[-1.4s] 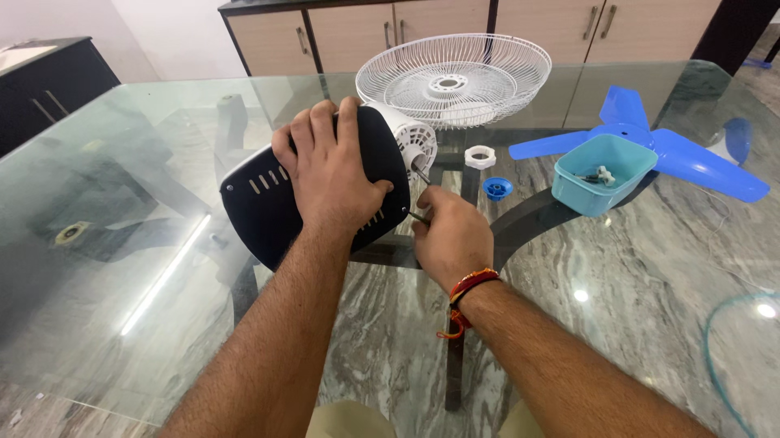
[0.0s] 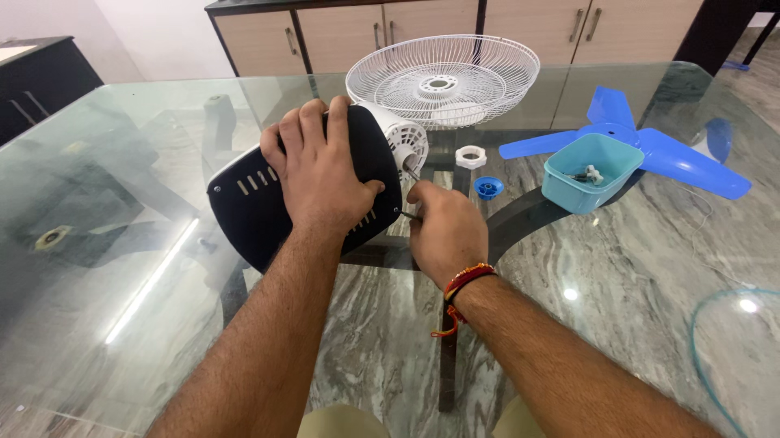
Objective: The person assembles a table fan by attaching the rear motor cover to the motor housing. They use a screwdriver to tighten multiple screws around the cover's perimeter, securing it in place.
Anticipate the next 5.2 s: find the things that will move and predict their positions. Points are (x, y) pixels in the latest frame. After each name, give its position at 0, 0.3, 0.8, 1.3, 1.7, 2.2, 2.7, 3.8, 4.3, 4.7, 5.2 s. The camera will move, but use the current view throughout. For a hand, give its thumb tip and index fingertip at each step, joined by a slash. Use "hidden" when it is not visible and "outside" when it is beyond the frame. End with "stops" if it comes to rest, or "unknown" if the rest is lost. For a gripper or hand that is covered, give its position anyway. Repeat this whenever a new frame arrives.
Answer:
green-handled screwdriver: (416, 218) (411, 217) (420, 215) (421, 223) (428, 227) (432, 218) (434, 222) (427, 223) (425, 224) (422, 225) (415, 219)
right hand: (418, 219)/(414, 201) (416, 210)/(420, 222) (414, 218)/(424, 219) (414, 224)/(423, 233) (418, 232)/(412, 218) (427, 221)/(430, 208) (424, 221)/(430, 221) (416, 217)/(421, 222) (412, 216)/(418, 224) (411, 220)/(426, 230) (421, 212)/(426, 233)

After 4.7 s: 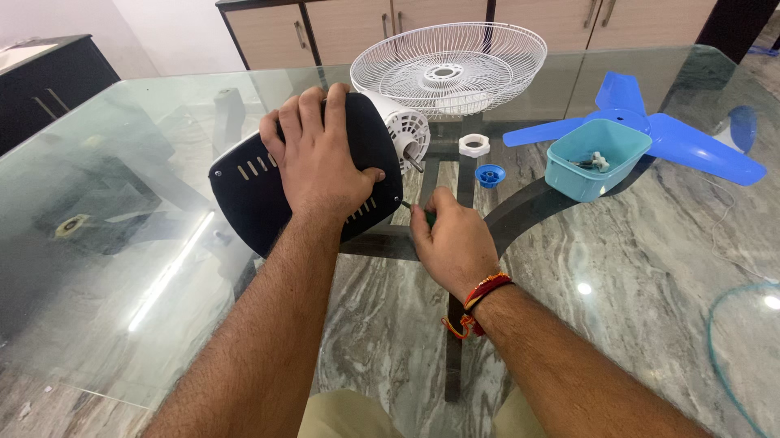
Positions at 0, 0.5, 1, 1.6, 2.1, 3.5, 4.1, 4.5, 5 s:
green-handled screwdriver: (425, 214) (419, 208) (423, 214) (430, 213) (439, 202) (445, 193) (454, 208) (441, 210) (435, 211)
left hand: (377, 180)/(335, 87) (375, 179)/(335, 87) (376, 179)/(336, 87) (375, 181)/(336, 89) (361, 258)/(289, 209) (234, 260)/(235, 208) (386, 211)/(388, 197) (396, 213)/(395, 201) (397, 217)/(393, 199)
right hand: (415, 209)/(430, 218) (424, 201)/(430, 222) (412, 214)/(426, 212) (421, 215)/(427, 213) (427, 199)/(433, 192) (433, 191)/(433, 179) (432, 203)/(438, 204) (426, 208)/(435, 209) (420, 207)/(430, 207)

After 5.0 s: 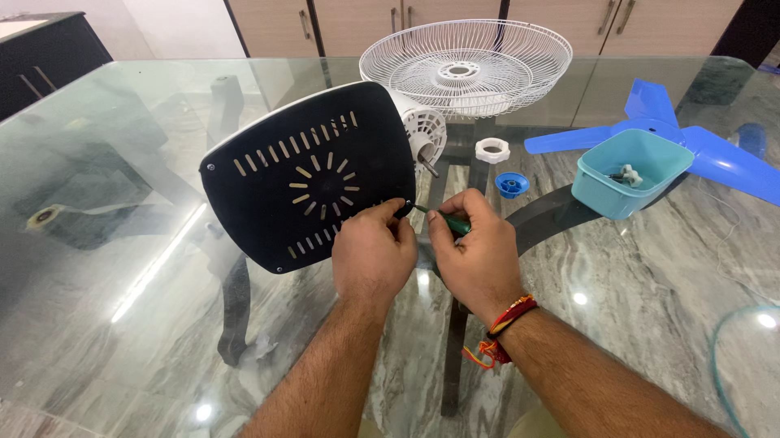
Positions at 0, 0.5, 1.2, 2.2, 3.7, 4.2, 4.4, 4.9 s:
white table fan body with black base: (323, 172) (323, 172) (322, 155) stops
green-handled screwdriver: (447, 220) (446, 213) (437, 215) (437, 213) (431, 217) (458, 197) (473, 199) (437, 196)
left hand: (403, 223)/(400, 203) (385, 135)/(383, 106) (380, 141)/(332, 67) (380, 143)/(331, 68) (383, 145)/(340, 74) (387, 140)/(344, 68) (387, 133)/(346, 66) (390, 136)/(354, 71)
right hand: (431, 215)/(441, 215) (432, 202)/(439, 218) (428, 211)/(440, 225) (436, 216)/(437, 215) (429, 221)/(430, 220) (455, 210)/(457, 194) (457, 204)/(455, 202) (408, 203)/(426, 206)

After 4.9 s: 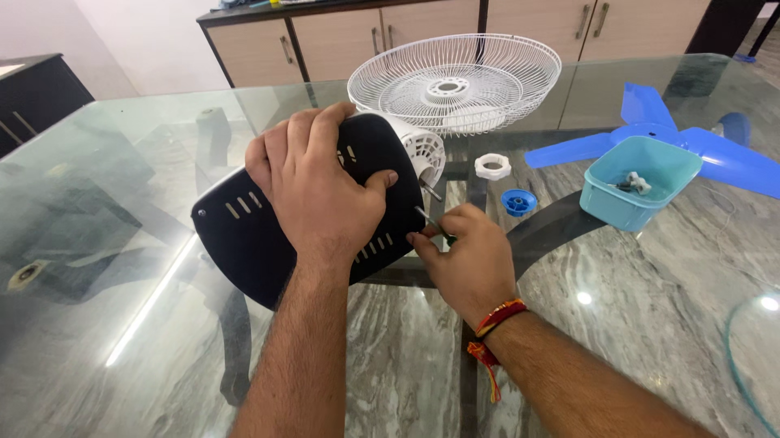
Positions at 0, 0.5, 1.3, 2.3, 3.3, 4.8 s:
green-handled screwdriver: (441, 230) (431, 236) (431, 231) (438, 233) (432, 236) (455, 253)
right hand: (412, 239)/(431, 240) (415, 248)/(421, 235) (413, 250)/(430, 236) (408, 253)/(433, 250) (418, 248)/(419, 240) (446, 256)/(452, 252)

